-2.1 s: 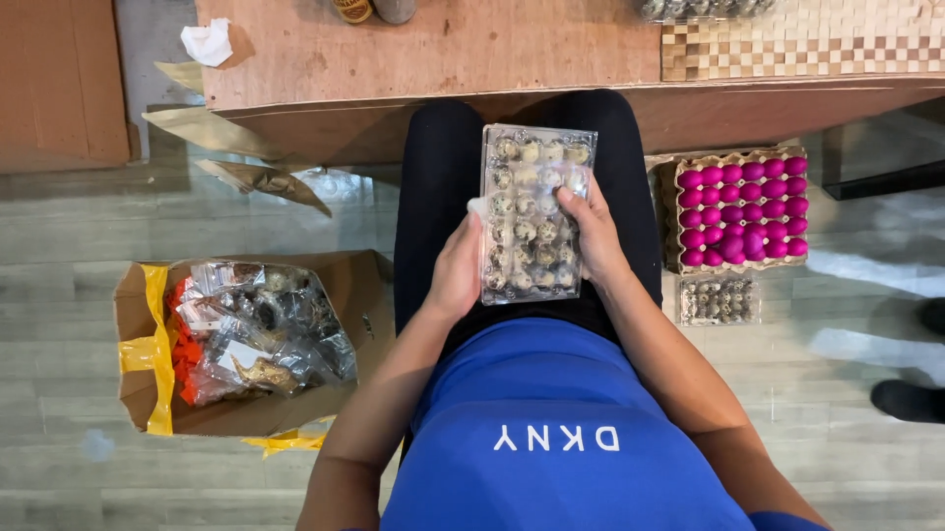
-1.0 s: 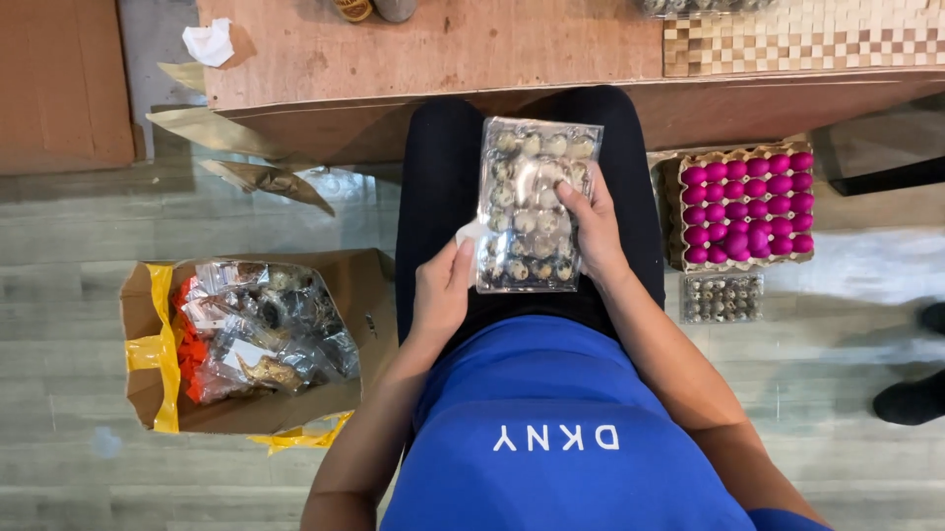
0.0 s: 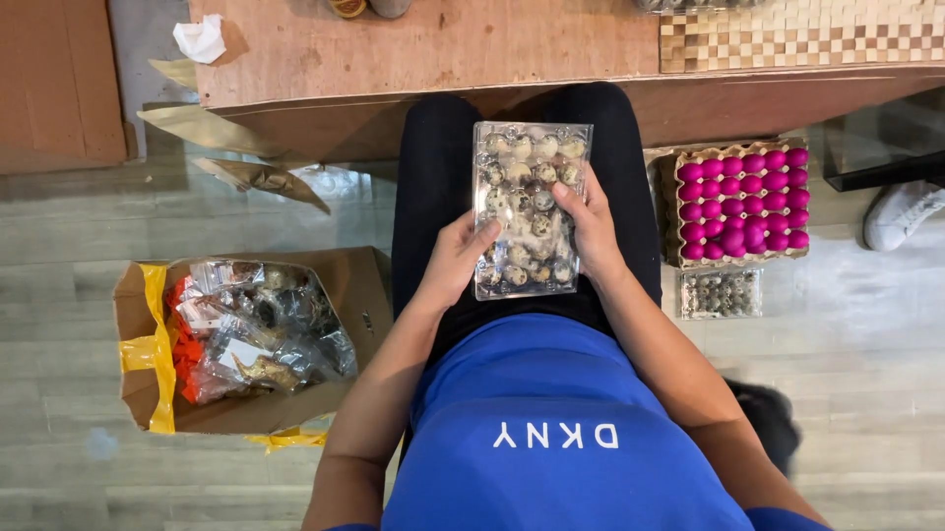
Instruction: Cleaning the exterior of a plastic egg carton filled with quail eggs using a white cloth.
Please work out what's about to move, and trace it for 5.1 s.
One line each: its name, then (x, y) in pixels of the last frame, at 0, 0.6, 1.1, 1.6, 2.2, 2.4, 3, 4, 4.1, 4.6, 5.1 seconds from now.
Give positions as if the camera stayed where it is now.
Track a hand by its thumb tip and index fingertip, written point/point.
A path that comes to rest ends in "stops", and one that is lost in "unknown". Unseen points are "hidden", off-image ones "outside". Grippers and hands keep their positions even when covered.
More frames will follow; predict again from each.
clear plastic quail egg carton: (529, 209) (534, 203) (535, 209) (535, 201) (535, 201) (538, 203) (536, 198) (523, 212) (524, 216) (511, 230) (519, 177)
white cloth: hidden (467, 242) hidden hidden (539, 289) (554, 290) (518, 285) (466, 170) (473, 153) (474, 147) (434, 129)
left hand: (503, 219)/(508, 210) (488, 243)/(469, 220) (504, 253)/(508, 222) (515, 237)/(527, 231) (490, 222)/(525, 237) (468, 210)/(541, 227) (477, 233)/(494, 249) (456, 182)/(459, 150) (451, 166)/(466, 136) (457, 165)/(460, 154) (417, 158)/(424, 139)
right hand: (551, 184)/(558, 151) (555, 181)/(562, 158) (558, 179)/(562, 150) (555, 177)/(573, 138) (559, 178)/(568, 144) (564, 179)/(569, 145) (562, 172)/(566, 148) (542, 183)/(548, 157) (540, 189)/(544, 158) (542, 188)/(522, 167) (643, 158)/(553, 144)

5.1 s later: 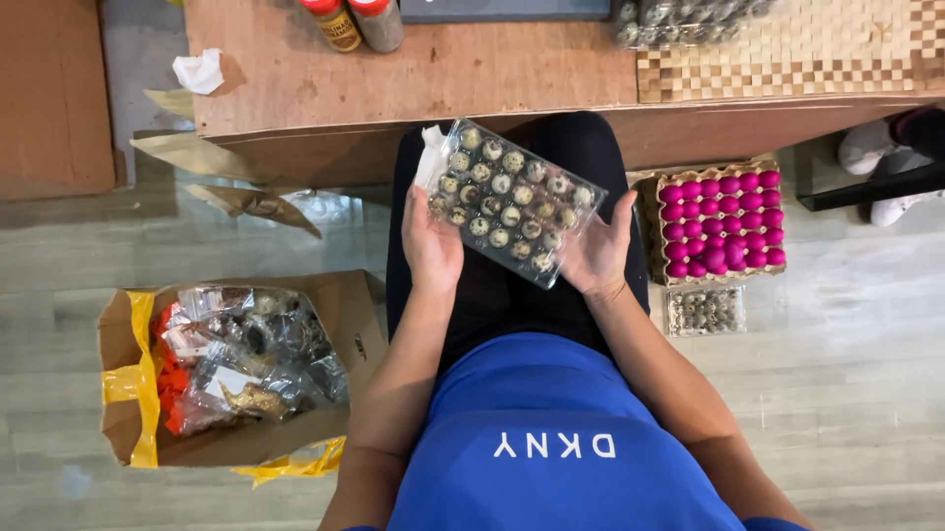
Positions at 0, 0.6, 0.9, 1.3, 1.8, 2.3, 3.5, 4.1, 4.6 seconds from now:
clear plastic quail egg carton: (514, 202) (558, 160) outside outside hidden hidden hidden hidden hidden
white cloth: (431, 158) (449, 137) (486, 152) (500, 161) (517, 165) (578, 175) (690, 354) (681, 342) (673, 333)
left hand: (415, 185)/(421, 167) (445, 150)/(438, 140) (473, 147)/(462, 135) (483, 145)/(473, 131) (500, 137)/(503, 145) (589, 170)/(569, 134) (636, 214)/(618, 201) (638, 215)/(622, 205) (646, 218)/(628, 208)
right hand: (631, 184)/(545, 171) (614, 140)/(626, 127) outside outside (685, 29)/outside (588, 185)/(592, 160) (686, 353)/(676, 351) (697, 311)/(697, 321) (692, 315)/(700, 321)

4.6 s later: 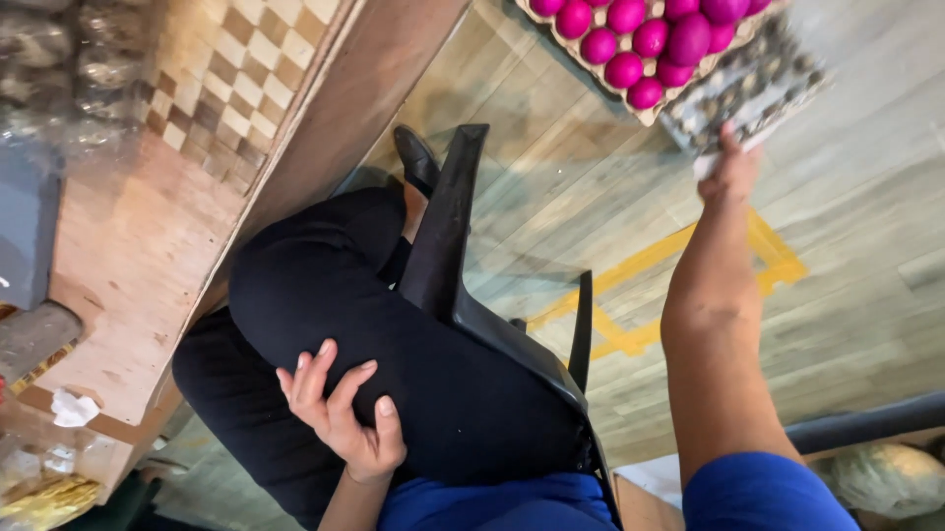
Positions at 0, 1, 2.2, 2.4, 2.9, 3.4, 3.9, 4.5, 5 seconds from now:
clear plastic quail egg carton: (746, 91) (565, 179) (95, 340) (89, 346) (119, 302) (122, 292) (150, 244) (114, 316) (127, 275)
white cloth: (707, 164) (652, 235) (73, 333) (65, 418) (65, 401) (41, 404) (50, 381) (38, 387) (95, 413)
left hand: (384, 402)/(372, 368) (288, 467)/(257, 453) (103, 416)/(109, 364) (108, 405)/(113, 357) (146, 357)/(138, 330) (158, 348)/(143, 326) (168, 310)/(157, 284) (56, 397)/(121, 329) (94, 362)/(142, 307)
right hand: (726, 120)/(751, 109) (602, 220)/(610, 206) (97, 332)/(25, 330) (125, 429)/(70, 412) (139, 406)/(77, 404) (118, 424)/(57, 393) (137, 403)/(61, 378) (123, 414)/(59, 398) (185, 424)/(116, 433)

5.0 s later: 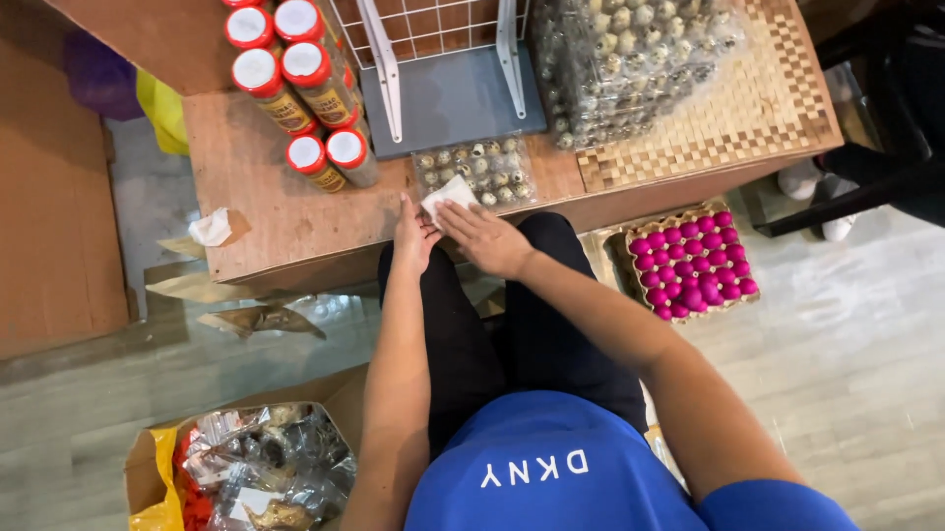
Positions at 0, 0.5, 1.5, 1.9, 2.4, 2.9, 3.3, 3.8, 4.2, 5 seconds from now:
white cloth: (449, 199) (482, 188) (464, 151) (505, 164) (516, 140) (523, 154) (481, 185) (468, 179) stops
left hand: (401, 192)/(428, 197) (435, 213)/(430, 196) (436, 211)/(428, 196) (441, 211)/(435, 196) (443, 212)/(438, 198) (442, 212)/(436, 197) (441, 212)/(436, 196) (441, 211)/(434, 196) (438, 204)/(421, 190) (558, 79)/(550, 99)
right hand: (454, 247)/(436, 217) (469, 224)/(470, 187) (449, 194)/(446, 158) (483, 203)/(490, 167) (495, 175)/(502, 139) (498, 193)/(508, 157) (470, 225)/(475, 185) (475, 203)/(463, 190) (575, 180)/(573, 161) (676, 97)/(659, 77)

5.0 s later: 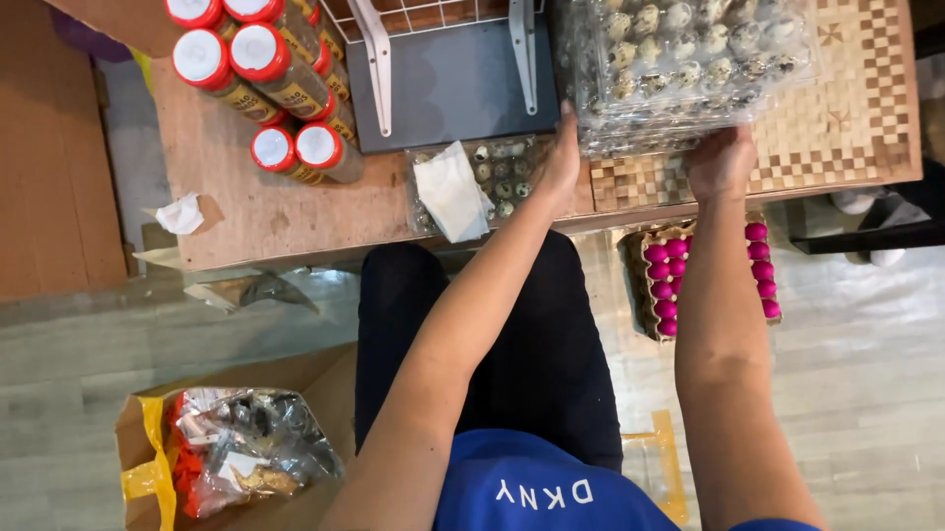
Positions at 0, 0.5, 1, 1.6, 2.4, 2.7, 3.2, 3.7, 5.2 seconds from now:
white cloth: (450, 192) (450, 192) (450, 192) (515, 175) (488, 196) (444, 191) (424, 181) (471, 194) (530, 198)
left hand: (567, 106)/(562, 113) (569, 101)/(569, 107) (403, 221)/(382, 201) (430, 236)/(417, 215) (401, 228)/(406, 218) (405, 228)/(410, 216) (403, 225)/(410, 221) (428, 221)/(412, 220) (426, 220)/(416, 225)
right hand: (721, 123)/(704, 94) (724, 119)/(712, 123) (579, 193)/(583, 174) (501, 195)/(489, 172) (472, 223)/(459, 194) (429, 232)/(409, 204) (399, 231)/(396, 189) (444, 242)/(444, 203) (482, 253)/(514, 209)

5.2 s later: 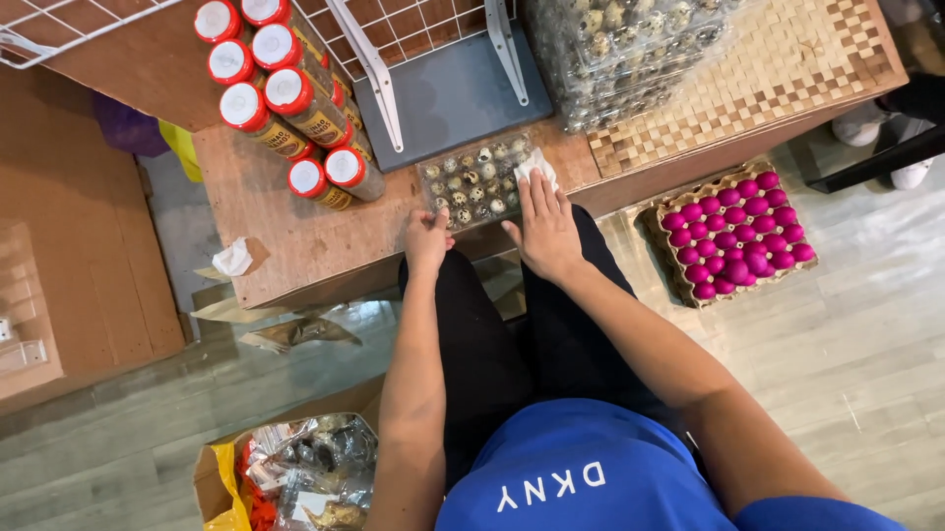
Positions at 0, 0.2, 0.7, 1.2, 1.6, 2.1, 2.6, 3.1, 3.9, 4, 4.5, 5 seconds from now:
white cloth: (534, 170) (528, 149) (429, 182) (525, 166) (451, 179) (488, 171) (521, 124) (530, 144) (538, 161) (540, 161) (542, 178) (545, 195)
left hand: (445, 209)/(437, 219) (444, 209)/(438, 217) (393, 196)/(430, 209) (437, 208)/(440, 219) (429, 212)/(438, 218) (430, 213)/(440, 217) (429, 212)/(439, 217) (445, 201)/(426, 208) (502, 216)/(482, 175) stops
right hand: (501, 223)/(522, 178) (490, 189)/(511, 148) (420, 232)/(414, 198) (503, 200)/(507, 162) (444, 220)/(435, 186) (476, 203)/(473, 168) (493, 160)/(506, 120) (528, 172)/(534, 140) (557, 176)/(545, 170) (546, 171)/(536, 164) (536, 155)/(524, 128) (550, 194)/(537, 161)

